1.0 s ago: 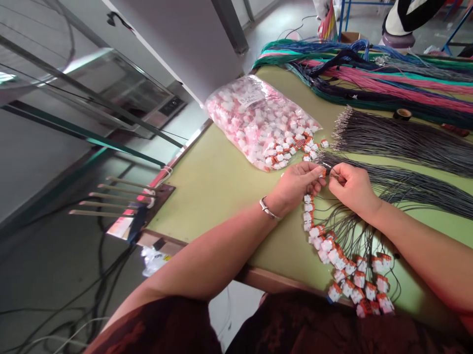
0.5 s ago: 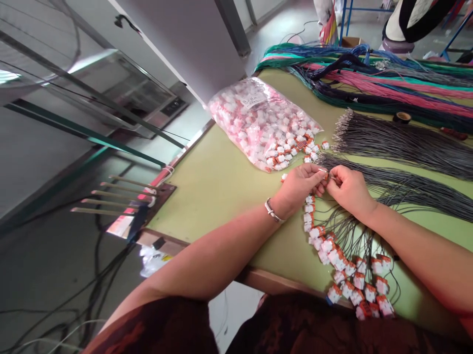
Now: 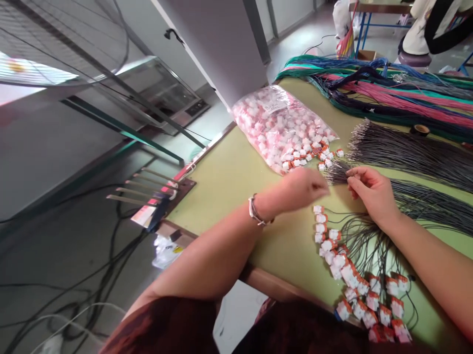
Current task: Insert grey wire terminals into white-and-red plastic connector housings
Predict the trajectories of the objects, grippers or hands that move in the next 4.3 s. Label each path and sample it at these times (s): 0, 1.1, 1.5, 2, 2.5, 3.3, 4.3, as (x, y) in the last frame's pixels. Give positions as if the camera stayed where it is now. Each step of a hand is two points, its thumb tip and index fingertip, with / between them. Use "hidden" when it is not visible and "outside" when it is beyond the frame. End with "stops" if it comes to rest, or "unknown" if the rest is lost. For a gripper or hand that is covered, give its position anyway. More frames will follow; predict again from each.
white-and-red connector housing: hidden (330, 179) (336, 181) (331, 189) (335, 187) (337, 189) (325, 205)
grey wire with metal terminal: (347, 176) (339, 183) (343, 180) (341, 184) (343, 185) (343, 187) hidden
left hand: (328, 194)/(326, 201) (331, 175)/(332, 176) (335, 179)/(339, 179) (340, 182)/(336, 182) (343, 182)/(338, 185) (343, 183)/(337, 187) (329, 171)/(324, 166)
right hand: (347, 179)/(345, 177) (345, 185)/(342, 192) (347, 182)/(344, 189) (346, 186)/(342, 190) (346, 185)/(345, 189) (344, 189)/(344, 191) (345, 180)/(338, 179)

